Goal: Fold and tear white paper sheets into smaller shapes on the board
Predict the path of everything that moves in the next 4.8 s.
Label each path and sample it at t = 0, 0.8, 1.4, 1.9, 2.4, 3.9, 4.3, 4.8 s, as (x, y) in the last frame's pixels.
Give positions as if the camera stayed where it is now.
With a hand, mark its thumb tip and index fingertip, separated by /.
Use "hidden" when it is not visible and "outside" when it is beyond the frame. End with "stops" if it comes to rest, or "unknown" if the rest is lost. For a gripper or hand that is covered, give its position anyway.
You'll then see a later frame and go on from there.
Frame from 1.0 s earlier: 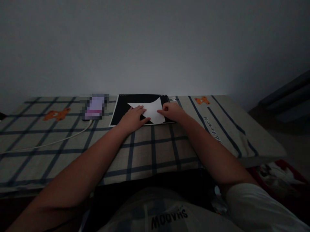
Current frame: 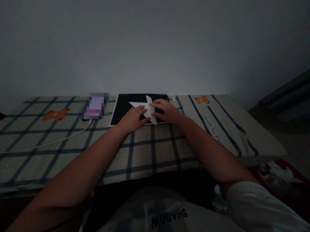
right hand: (151, 114)/(148, 105) (150, 119)/(150, 108) (154, 114)/(148, 109) (152, 116)/(148, 109) (152, 115)/(150, 104) (151, 123)/(150, 108) (151, 120)/(149, 109) (152, 118)/(150, 109)

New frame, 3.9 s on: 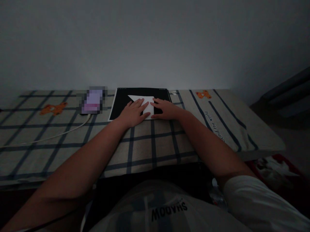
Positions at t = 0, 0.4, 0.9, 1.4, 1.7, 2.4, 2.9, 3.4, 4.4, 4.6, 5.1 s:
right hand: (151, 118)/(149, 103) (151, 115)/(149, 104) (151, 113)/(149, 104) (150, 117)/(149, 104) (150, 115)/(148, 103) (153, 110)/(151, 101) stops

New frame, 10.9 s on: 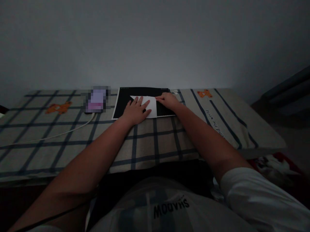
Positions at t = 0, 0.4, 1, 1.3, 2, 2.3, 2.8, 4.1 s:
right hand: (157, 99)/(155, 99) (157, 98)/(155, 98) (156, 100)/(156, 101) (156, 101)/(155, 101) (156, 105)/(155, 104) (157, 105)/(156, 104) (155, 104)/(153, 103) (154, 113)/(153, 105)

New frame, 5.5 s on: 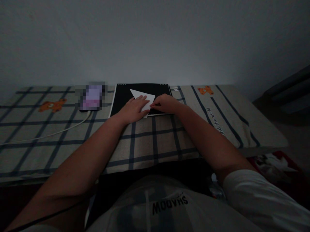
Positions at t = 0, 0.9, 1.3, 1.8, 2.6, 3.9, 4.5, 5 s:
left hand: (148, 111)/(148, 101) (149, 111)/(149, 101) (148, 112)/(149, 101) (149, 112)/(149, 101) (149, 110)/(148, 98) (147, 109)/(148, 96) (148, 111)/(151, 96) (143, 99)/(147, 95)
right hand: (152, 107)/(152, 108) (154, 100)/(154, 101) (155, 98)/(155, 99) (156, 98)/(154, 98) (154, 101)/(154, 99) (152, 102)/(153, 99) (155, 103)/(152, 90) (152, 101)/(150, 98)

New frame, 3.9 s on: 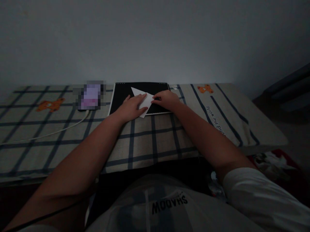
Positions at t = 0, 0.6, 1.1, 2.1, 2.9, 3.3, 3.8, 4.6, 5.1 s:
folded white paper sheet: (145, 101) (144, 101) (143, 104) (144, 105) (144, 106) (145, 105) (145, 105) (147, 106) (148, 107)
left hand: (147, 108)/(147, 94) (148, 110)/(150, 95) (142, 98)/(147, 94) (144, 106)/(147, 99) (145, 106)/(147, 98) (145, 105)/(148, 97) stops
right hand: (152, 101)/(153, 98) (154, 102)/(151, 89) (152, 100)/(150, 97) (155, 100)/(153, 102) (154, 98)/(150, 98) (155, 98)/(150, 100) (156, 100)/(153, 101) (153, 94)/(152, 89) (158, 97)/(152, 92)

